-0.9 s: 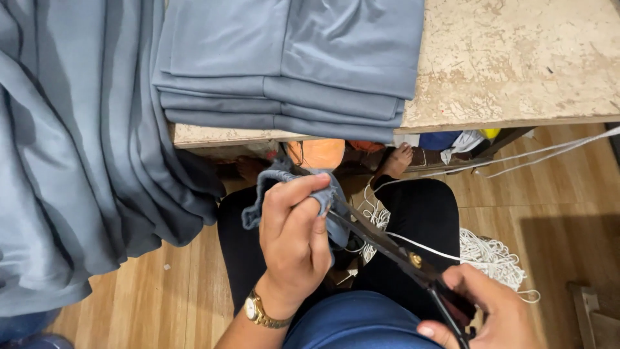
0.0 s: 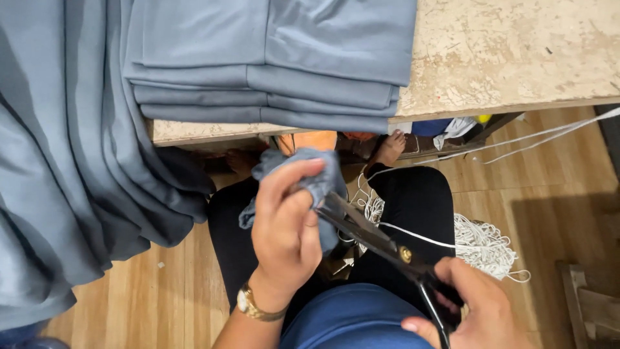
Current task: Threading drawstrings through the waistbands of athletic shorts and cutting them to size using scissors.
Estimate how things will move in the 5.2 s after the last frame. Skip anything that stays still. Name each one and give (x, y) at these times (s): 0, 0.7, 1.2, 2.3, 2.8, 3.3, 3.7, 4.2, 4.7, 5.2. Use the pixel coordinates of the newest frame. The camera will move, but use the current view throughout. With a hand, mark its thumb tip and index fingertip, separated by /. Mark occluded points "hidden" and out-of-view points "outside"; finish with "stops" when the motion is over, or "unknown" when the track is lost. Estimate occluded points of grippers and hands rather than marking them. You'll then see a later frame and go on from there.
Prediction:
black tailor scissors: (405, 256) (403, 263) (511, 69) (491, 8) stops
grey-blue athletic shorts: (310, 186) (321, 201) (314, 225) (298, 239) (304, 228) (306, 224) (307, 216) (319, 223) (325, 205) (328, 207)
white drawstring with metal threader: (552, 133) (552, 133) (552, 133) hidden (346, 278) (348, 258) (358, 242) (369, 238) (367, 274) (366, 241)
left hand: (309, 204)/(317, 196) (306, 208)/(309, 211) (278, 240)/(284, 226) (289, 236)/(289, 237) (318, 237)/(314, 234) (322, 239)/(322, 231) (324, 236)/(325, 228) (329, 228)/(332, 227) (328, 213)/(328, 211) (330, 203)/(329, 205)
right hand: (406, 323)/(433, 292) (420, 337)/(437, 300) (477, 130)/(515, 130) unknown

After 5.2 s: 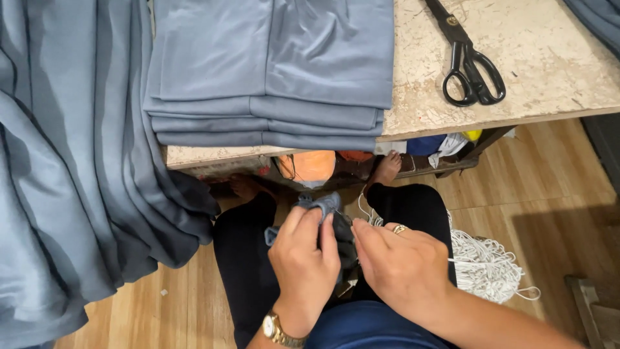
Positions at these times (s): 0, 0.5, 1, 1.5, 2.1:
grey-blue athletic shorts: (325, 218) (337, 247) (335, 231) (347, 252) (338, 239)
white drawstring with metal threader: (355, 238) (376, 234) (369, 242) (375, 251) (388, 269)
left hand: (326, 214)/(326, 216) (347, 245)/(346, 245) (338, 226)/(340, 224) (350, 255)/(351, 259) (360, 274)/(353, 275)
right hand: (360, 229)/(356, 220) (380, 229)/(379, 234) (379, 246)/(375, 232) (388, 254)/(381, 251) (392, 272)/(389, 278)

